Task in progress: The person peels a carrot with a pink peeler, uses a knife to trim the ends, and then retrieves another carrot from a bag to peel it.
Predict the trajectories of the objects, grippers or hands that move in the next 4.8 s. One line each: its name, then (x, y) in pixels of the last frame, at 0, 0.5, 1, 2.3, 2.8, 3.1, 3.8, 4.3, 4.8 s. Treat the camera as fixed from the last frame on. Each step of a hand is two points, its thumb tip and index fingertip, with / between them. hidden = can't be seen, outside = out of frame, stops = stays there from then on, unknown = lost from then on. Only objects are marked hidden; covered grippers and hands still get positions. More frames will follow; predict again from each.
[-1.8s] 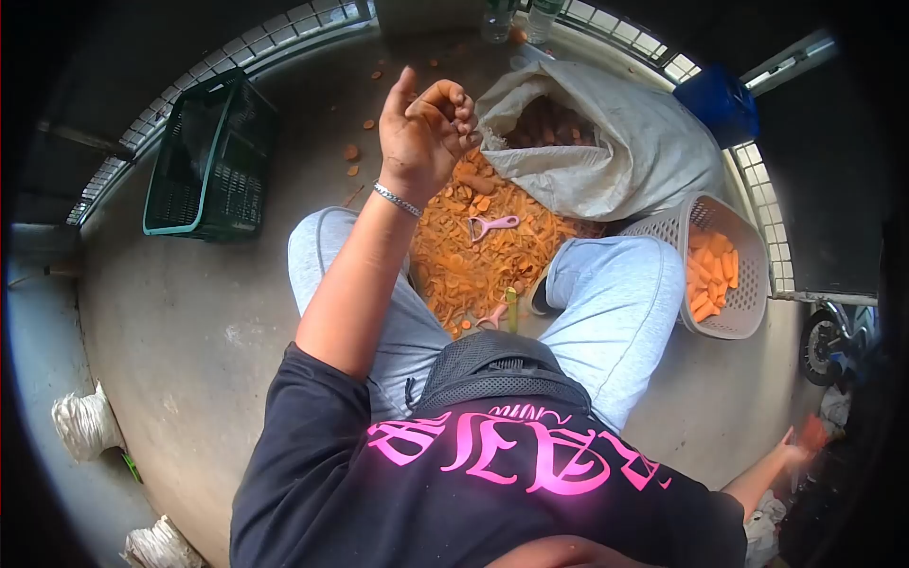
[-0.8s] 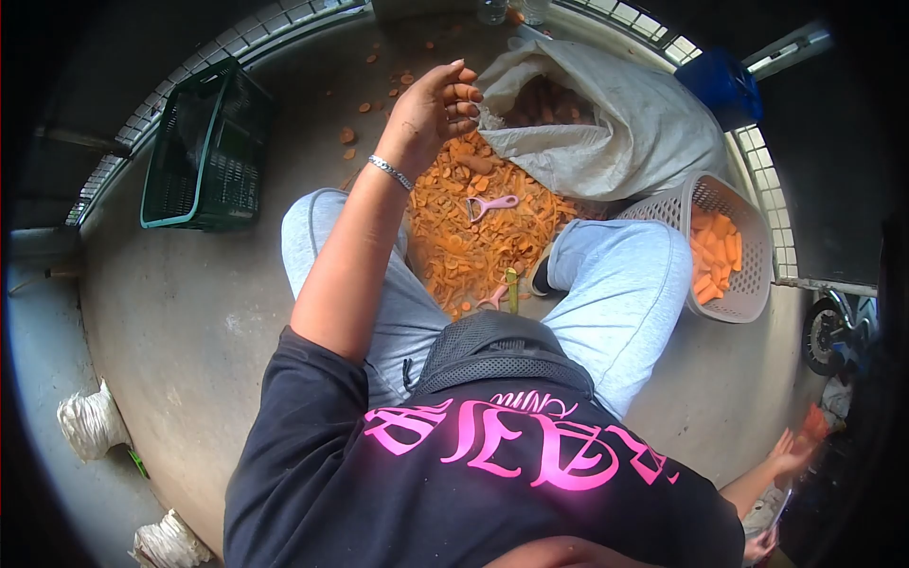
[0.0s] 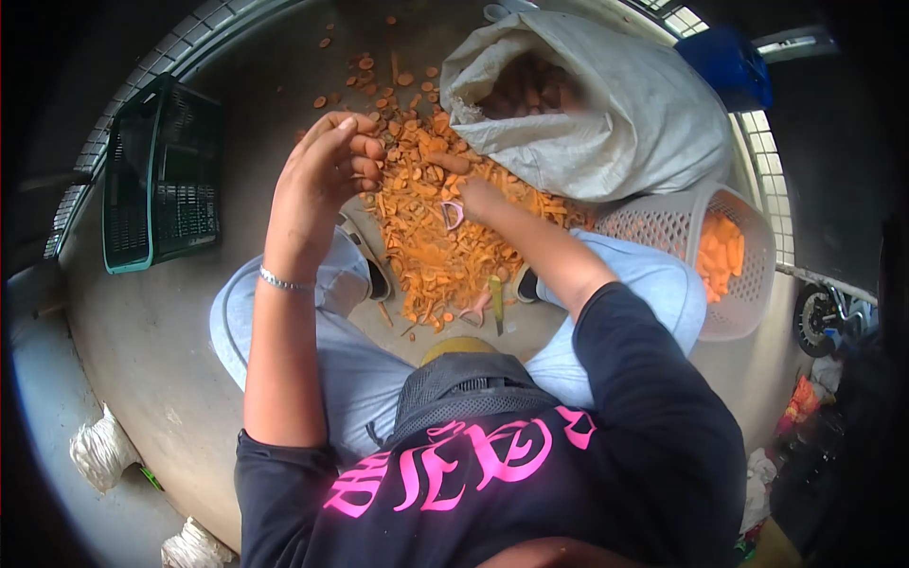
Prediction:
pink peeler: (457, 213) (442, 152) (477, 159) (498, 263) (556, 189) (506, 289) (533, 283) (515, 278) (514, 314)
large tapered carrot: (449, 162) (450, 161) (452, 160) (457, 218) (460, 231) (465, 234) (472, 245) (470, 271) (471, 260)
left hand: (344, 123)/(370, 128) (312, 125)/(342, 125) (377, 134)/(389, 148) (454, 181)/(485, 208) (450, 179)/(498, 220) (463, 198)/(497, 212) (462, 190)/(503, 231) (467, 202)/(500, 234) (471, 211)/(503, 221)
right hand: (465, 207)/(461, 193) (450, 165)/(450, 147) (451, 157)/(458, 158) (479, 238)/(487, 219) (542, 147)/(539, 147) (489, 260)/(499, 236) (521, 233)/(528, 216) (507, 229)/(520, 212) (501, 277)/(515, 254)

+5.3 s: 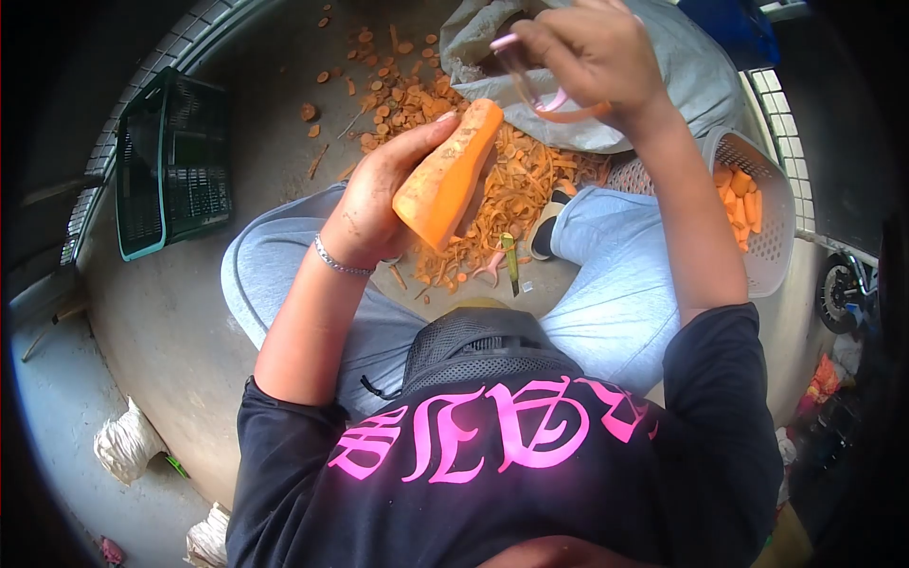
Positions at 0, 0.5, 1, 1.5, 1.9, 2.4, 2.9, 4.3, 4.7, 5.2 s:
pink peeler: (540, 78) (467, 213) (517, 114) (483, 179) (511, 131) (490, 169) (468, 213) (532, 89) (479, 220) (538, 91)
large tapered carrot: (449, 175) (448, 179) (456, 177) (446, 200) (449, 182) (449, 204) (441, 181) (454, 199) (448, 181) (460, 204)
left hand: (440, 112)/(491, 138) (447, 125)/(480, 141) (443, 113)/(492, 143) (443, 133)/(476, 153) (434, 108)/(484, 144) (444, 123)/(481, 157) (433, 106)/(485, 127) (447, 124)/(495, 168) (442, 114)/(488, 137) (451, 130)/(502, 176)
right hand: (521, 38)/(545, 52) (452, 184)/(466, 162) (504, 78)/(529, 78) (472, 141)/(484, 125) (496, 88)/(516, 89) (482, 123)/(491, 111) (462, 181)/(480, 155) (517, 58)/(541, 68) (462, 187)/(483, 164) (525, 52)/(560, 72)

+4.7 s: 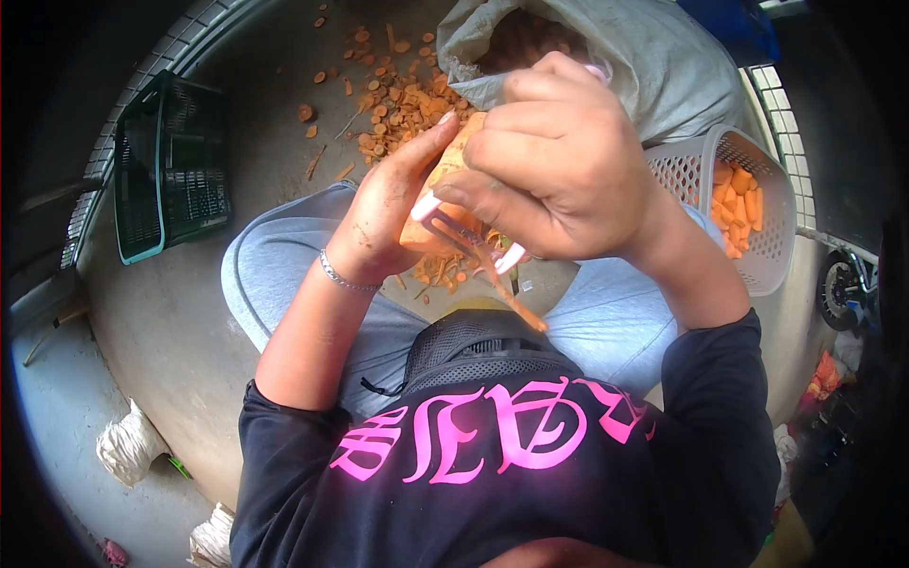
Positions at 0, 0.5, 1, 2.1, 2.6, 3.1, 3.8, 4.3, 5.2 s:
pink peeler: (476, 227) (536, 92) (464, 237) (508, 152) (480, 247) (473, 247) (493, 214) (493, 200) (476, 259)
large tapered carrot: (445, 185) (458, 208) (447, 179) (454, 204) (450, 191) (451, 181) (451, 194) (450, 216) (456, 189)
left hand: (438, 117)/(486, 140) (447, 133)/(500, 179) (447, 114)/(490, 129) (449, 135)/(490, 177) (462, 123)/(508, 146) (456, 122)/(500, 141) (452, 127)/(487, 151) (463, 143)/(486, 167) (455, 132)/(494, 143)
right hand: (459, 194)/(480, 170) (522, 51)/(558, 72) (448, 207)/(466, 187) (497, 113)/(511, 107) (463, 219)/(494, 196) (451, 228)/(484, 199) (482, 173)/(503, 159) (473, 172)/(503, 151) (457, 235)/(491, 207)

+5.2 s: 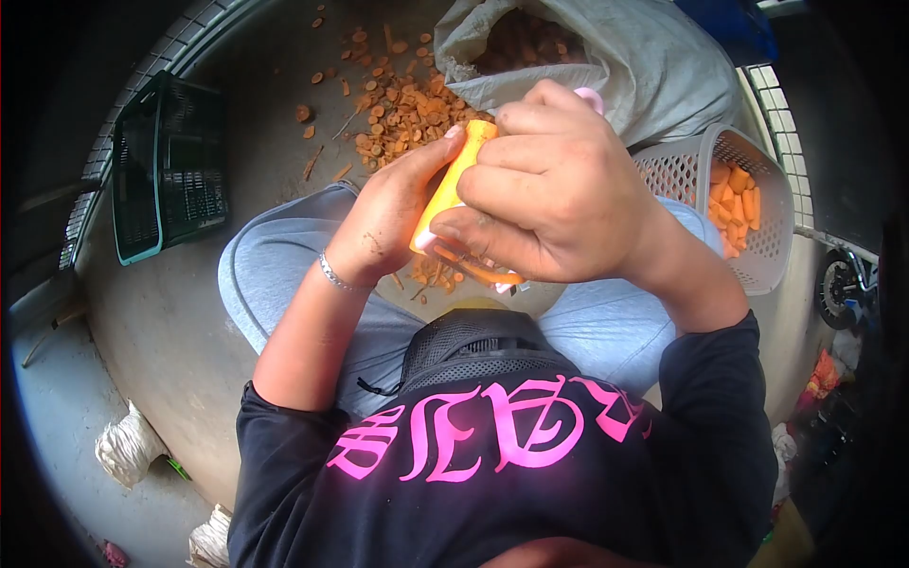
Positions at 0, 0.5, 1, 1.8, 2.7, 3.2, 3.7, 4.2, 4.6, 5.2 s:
pink peeler: (472, 257) (552, 80) (536, 118) (486, 176) (489, 121) (488, 175) (481, 187) (534, 99) (488, 237) (482, 215)
large tapered carrot: (452, 187) (443, 208) (455, 188) (422, 150) (380, 123) (431, 145) (448, 165) (445, 166) (445, 163) (446, 174)
left hand: (451, 131)/(490, 142) (435, 118)/(493, 180) (476, 170)/(474, 161) (401, 109)/(440, 133) (340, 97)/(391, 100) (400, 104)/(447, 118) (423, 139)/(443, 139) (429, 114)/(492, 143) (429, 118)/(470, 136) (439, 122)/(475, 140)
right hand: (453, 233)/(486, 205) (546, 35)/(571, 52) (522, 66)/(519, 73) (464, 146)/(490, 138) (479, 86)/(510, 94) (469, 144)/(497, 132) (469, 155)/(493, 137) (526, 53)/(544, 68) (466, 194)/(494, 175) (468, 190)/(483, 167)

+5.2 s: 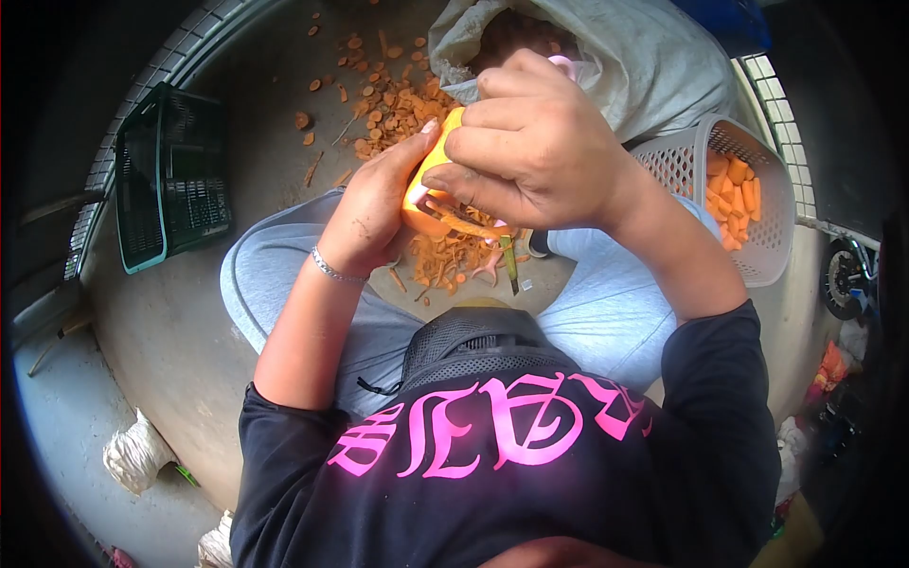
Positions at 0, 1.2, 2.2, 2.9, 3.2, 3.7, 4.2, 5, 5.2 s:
pink peeler: (463, 210) (524, 90) (771, 208) (520, 34) (496, 41) (499, 32) (489, 134) (499, 43) (488, 29)
large tapered carrot: (433, 173) (454, 171) (753, 180) hidden hidden hidden hidden hidden hidden
medium unpeeled carrot: hidden hidden hidden hidden hidden hidden (470, 152) (471, 171) (471, 171)
thick stubby carrot: hidden hidden hidden hidden hidden hidden hidden (486, 57) (465, 61)
left hand: (423, 123)/(460, 139) (424, 104)/(494, 149) (435, 111)/(461, 133) (448, 158)/(433, 153) (437, 124)/(421, 124) (428, 123)/(415, 115) (426, 168)/(412, 148) (416, 152)/(396, 136) (420, 147)/(399, 124)
right hand: (448, 186)/(463, 163) (495, 147)/(466, 112) (771, 203)/(781, 199) (523, 45)/(524, 39) (503, 47)/(510, 40) (498, 44)/(507, 45) (489, 146)/(486, 121) (496, 63)/(500, 56) (492, 65)/(478, 53)

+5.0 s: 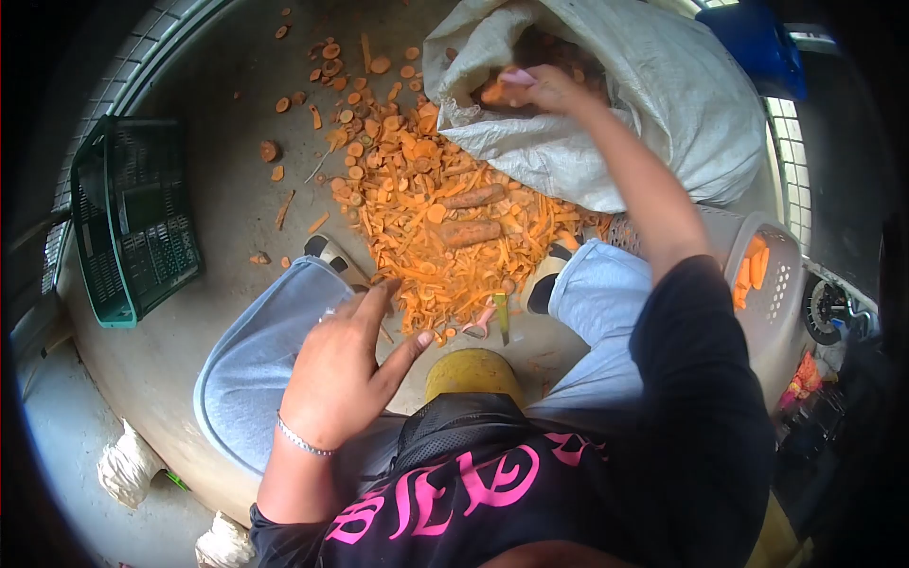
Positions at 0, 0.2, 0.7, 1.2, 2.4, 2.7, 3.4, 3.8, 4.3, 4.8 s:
pink peeler: (518, 78) (527, 99) (492, 204) (554, 275) stops
thick stubby carrot: (498, 92) (485, 139) (414, 334) (352, 319) (357, 245) (336, 233) (395, 240) (481, 334) (467, 351) (473, 356)
green-handled knife: (501, 317) (501, 317) (501, 317) (503, 318) (510, 222) (500, 316) (551, 200) (609, 213) (549, 211) (529, 225)
left hand: (422, 336)/(391, 291) (430, 340)/(396, 286) (372, 308)/(422, 293) (292, 305)/(357, 278) (247, 237)/(354, 172) (254, 227)/(317, 178) (283, 257)/(355, 185) (442, 392)/(460, 265) (487, 409)/(502, 314) (485, 413)/(495, 327)
right hand: (511, 104)/(515, 91) (524, 160)/(501, 122) (495, 282)/(469, 238) (505, 308)/(500, 301) (535, 295)/(511, 244) (542, 391)/(541, 344) (567, 357)/(555, 257) (554, 443)/(543, 283) (544, 427)/(541, 241) (501, 445)/(537, 309)

